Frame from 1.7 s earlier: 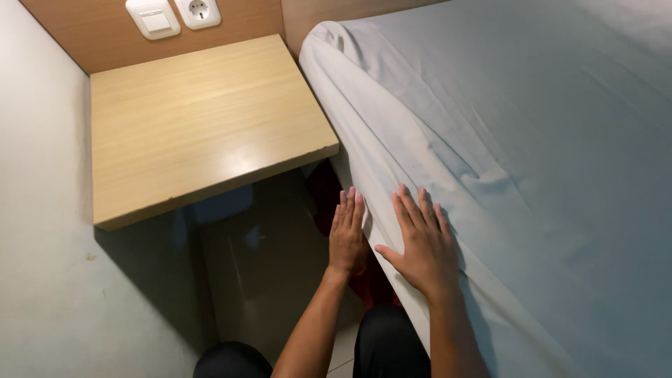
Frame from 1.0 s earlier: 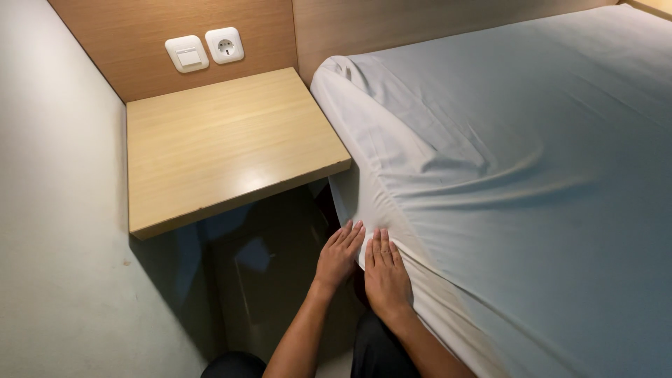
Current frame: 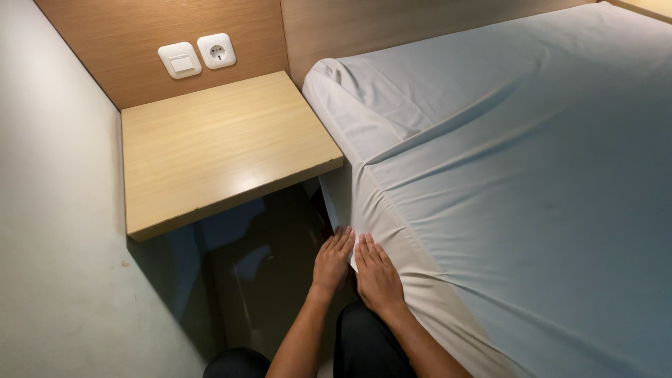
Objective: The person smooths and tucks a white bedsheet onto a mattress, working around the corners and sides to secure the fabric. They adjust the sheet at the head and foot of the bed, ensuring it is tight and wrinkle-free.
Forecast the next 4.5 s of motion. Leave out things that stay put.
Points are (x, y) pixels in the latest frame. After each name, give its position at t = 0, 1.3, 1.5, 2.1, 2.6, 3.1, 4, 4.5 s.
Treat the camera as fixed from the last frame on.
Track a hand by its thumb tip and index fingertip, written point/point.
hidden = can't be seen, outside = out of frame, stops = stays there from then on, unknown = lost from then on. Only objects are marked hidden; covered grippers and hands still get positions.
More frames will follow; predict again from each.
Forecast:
white bedsheet: (520, 184) (526, 192) (535, 196) (535, 193) (527, 191) (521, 187) (523, 176) (531, 169)
left hand: (346, 250)/(352, 232) (342, 250)/(350, 230) (340, 254)/(351, 231) (370, 259)/(373, 235) (364, 260)/(370, 242) (346, 226)/(349, 205) (342, 234)/(343, 214) (380, 171)/(370, 148)
right hand: (357, 271)/(359, 243) (363, 276)/(364, 254) (369, 285)/(368, 262) (385, 296)/(374, 266) (374, 261)/(368, 234) (360, 267)/(357, 245) (347, 255)/(346, 234) (387, 174)/(394, 155)

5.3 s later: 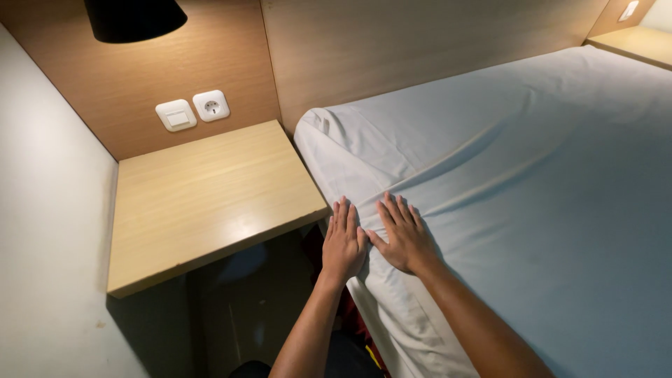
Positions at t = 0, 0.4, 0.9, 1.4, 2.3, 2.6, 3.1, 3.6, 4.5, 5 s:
white bedsheet: (520, 205) (526, 205) (510, 184) (472, 140) (430, 103) (427, 91) (429, 89) (419, 78) (429, 93) (424, 82)
left hand: (360, 229)/(351, 205) (360, 229)/(352, 205) (360, 216)/(351, 192) (309, 161)/(308, 142) (304, 120)/(294, 120) (296, 119)/(294, 123) (291, 127)/(290, 125) (291, 117)/(291, 114) (294, 128)/(292, 129) (292, 123)/(292, 115)
right hand: (369, 233)/(381, 199) (368, 235)/(380, 199) (368, 215)/(378, 183) (322, 168)/(326, 145) (308, 145)/(308, 117) (301, 139)/(304, 116) (288, 137)/(291, 135) (277, 126)/(282, 125) (297, 133)/(297, 113) (295, 131)/(297, 106)

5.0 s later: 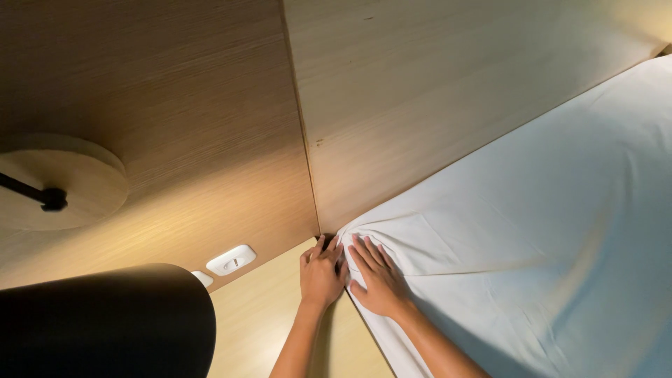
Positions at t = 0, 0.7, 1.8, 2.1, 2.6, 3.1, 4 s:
white bedsheet: (546, 242) (550, 241) (549, 236) (535, 237) (535, 232) (535, 233) (588, 305)
left hand: (345, 263)/(341, 247) (356, 263)/(342, 248) (349, 249)/(350, 236) (349, 242)/(348, 235) (360, 255)/(353, 237) (358, 250)/(345, 231) (409, 311)/(402, 280)
right hand: (354, 283)/(353, 245) (361, 295)/(362, 261) (366, 270)/(364, 255) (363, 241)/(360, 232) (361, 236)/(358, 225) (365, 257)/(362, 237) (421, 313)/(410, 286)

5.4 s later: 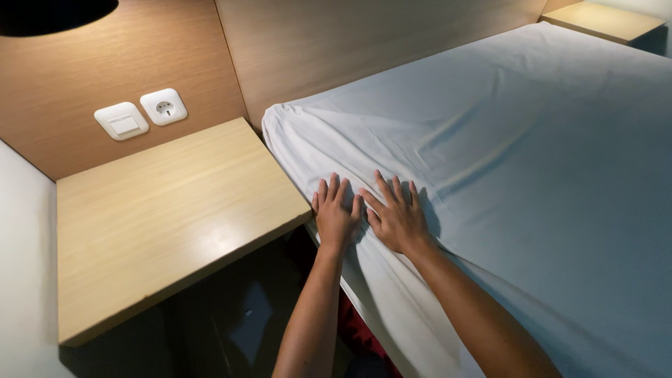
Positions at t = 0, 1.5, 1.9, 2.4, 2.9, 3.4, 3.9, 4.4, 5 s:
white bedsheet: (499, 184) (574, 254) (580, 251) (574, 245) (556, 246) (564, 249) (553, 241) (535, 225) (529, 219)
left hand: (359, 196)/(345, 177) (345, 283)/(351, 264) (367, 305)/(370, 279) (371, 301)/(376, 286) (346, 321)/(355, 307) (336, 298)/(339, 275) (312, 282)/(318, 261) (327, 283)/(329, 262) (336, 284)/(338, 264)
right hand: (370, 213)/(361, 188) (364, 304)/(359, 278) (386, 323)/(381, 288) (383, 323)/(385, 293) (363, 337)/(361, 312) (351, 341)/(352, 316) (345, 329)/(342, 297) (356, 318)/(356, 289) (362, 316)/(358, 292)

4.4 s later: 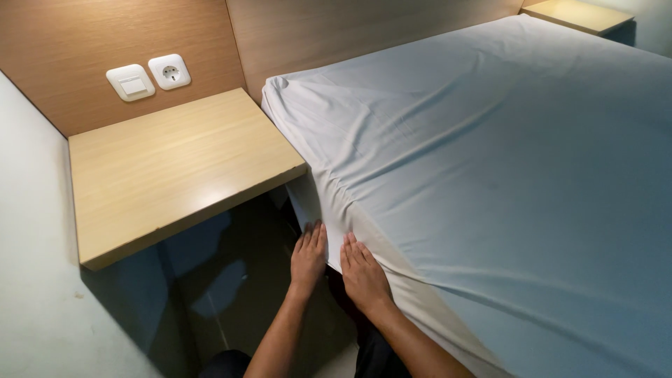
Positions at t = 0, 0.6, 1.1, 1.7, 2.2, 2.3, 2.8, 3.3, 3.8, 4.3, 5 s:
white bedsheet: (499, 178) (496, 178) (507, 179) (528, 187) (521, 163) (516, 147) (483, 109) (465, 107) (468, 116) (487, 131) (607, 153)
left hand: (319, 242)/(320, 223) (327, 247)/(329, 229) (319, 238)/(320, 212) (368, 206)/(369, 184) (368, 201)/(371, 180) (367, 195)/(371, 174) (375, 180)/(376, 156) (344, 126)/(333, 112) (339, 131)/(335, 119) (352, 145)/(346, 118) (458, 225)/(437, 197)
right hand: (346, 267)/(345, 243) (351, 268)/(347, 248) (316, 260)/(320, 232) (396, 220)/(398, 193) (386, 195)/(398, 163) (387, 180)/(400, 149) (393, 155)/(407, 130) (385, 164)/(395, 144) (390, 173)/(401, 152) (402, 173)/(411, 150) (475, 210)/(468, 182)

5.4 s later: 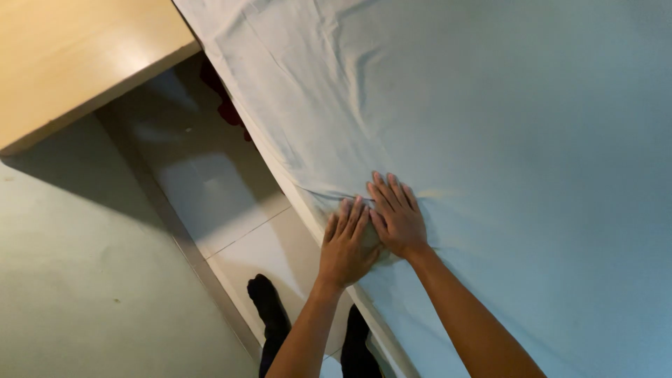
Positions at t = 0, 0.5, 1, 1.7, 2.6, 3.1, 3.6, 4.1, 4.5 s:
white bedsheet: (483, 147) (515, 179) (539, 213) (639, 300) outside outside outside outside outside
left hand: (381, 243)/(366, 206) (388, 240)/(389, 227) (391, 262)/(390, 250) (503, 340)/(514, 320) (531, 366)/(538, 354) outside/(569, 377) outside outside outside
right hand: (373, 211)/(371, 183) (411, 251)/(415, 224) (419, 279)/(416, 255) (563, 363)/(581, 333) outside/(592, 352) outside outside outside outside

